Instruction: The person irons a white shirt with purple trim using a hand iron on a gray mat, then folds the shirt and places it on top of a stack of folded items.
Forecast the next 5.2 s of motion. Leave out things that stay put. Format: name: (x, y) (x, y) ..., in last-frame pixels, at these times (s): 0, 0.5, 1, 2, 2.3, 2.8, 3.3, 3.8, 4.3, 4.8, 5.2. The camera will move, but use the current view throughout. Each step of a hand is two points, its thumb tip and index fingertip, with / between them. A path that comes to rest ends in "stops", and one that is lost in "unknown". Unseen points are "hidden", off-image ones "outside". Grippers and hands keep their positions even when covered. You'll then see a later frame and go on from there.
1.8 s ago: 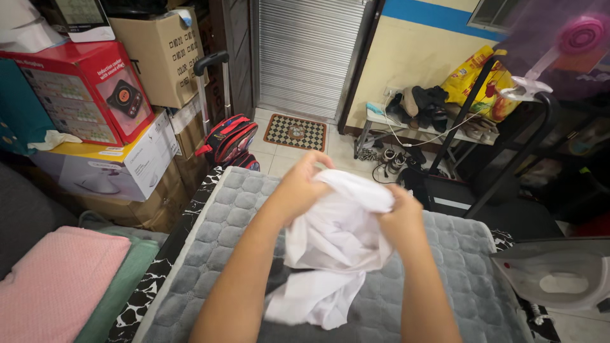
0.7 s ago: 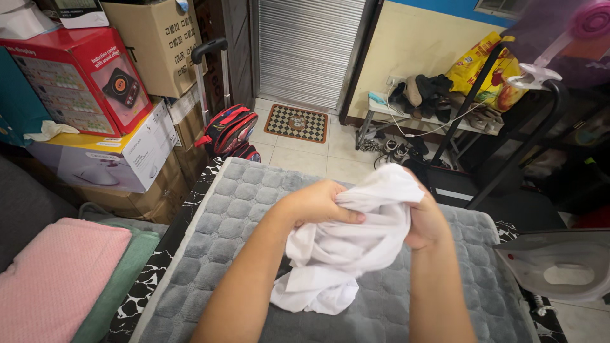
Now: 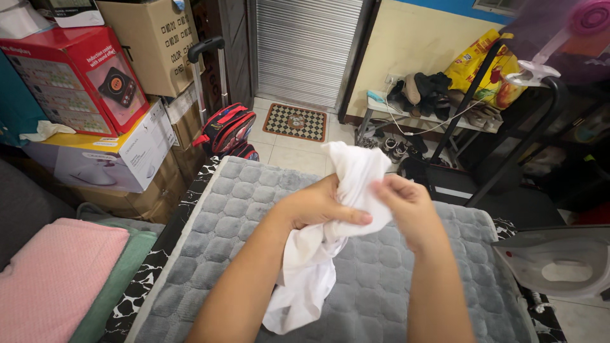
white T-shirt: (329, 229) (374, 197) (356, 229) (363, 220) (364, 213) (373, 203) (323, 247) (311, 253) (316, 265) (252, 244) (168, 91)
left hand: (366, 219)/(370, 174) (314, 178)/(313, 152) (339, 178)/(335, 161) (349, 202)/(372, 187) (353, 211)/(371, 179) (275, 130)/(284, 126) (223, 122)/(238, 136) (228, 123)/(237, 135) (339, 180)/(339, 188) (145, 181)/(116, 147) (158, 172)/(129, 124)
right hand: (383, 182)/(375, 183) (580, 192)/(574, 186) (395, 201)/(413, 172) (379, 170)/(380, 163) (404, 168)/(395, 169) (524, 170)/(516, 179) (537, 255)/(514, 252) (361, 229)/(362, 223) (349, 216)/(352, 183) (347, 200)/(351, 157) (352, 20)/outside

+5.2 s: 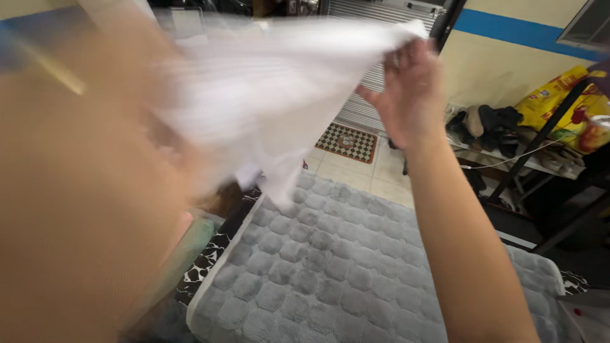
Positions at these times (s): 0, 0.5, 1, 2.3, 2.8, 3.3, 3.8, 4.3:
white T-shirt: (267, 100) (387, 236) (372, 241) (364, 298) (371, 286) (375, 282) (372, 285) (367, 281)
left hand: (254, 156)/(241, 120) outside/(456, 323) (281, 230)/(267, 222) (317, 192)/(307, 191) (318, 171)/(314, 158) (327, 169)/(318, 162) (319, 179)/(309, 172) (267, 302)/(257, 259)
right hand: (415, 59)/(391, 42) (477, 211)/(484, 203) (456, 324)/(467, 332) (464, 245)/(481, 259) (505, 240)/(511, 244) (496, 247)/(513, 238) (493, 253)/(512, 240) outside

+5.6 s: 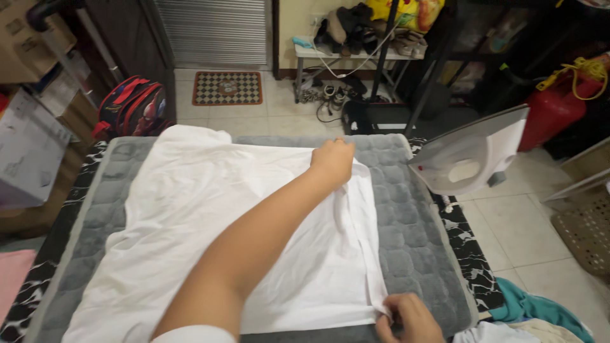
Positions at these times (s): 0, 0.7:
white T-shirt: (224, 224) (241, 220)
left hand: (343, 165)/(345, 155) (361, 114)/(361, 112)
right hand: (382, 315)/(388, 301) (397, 306)/(404, 294)

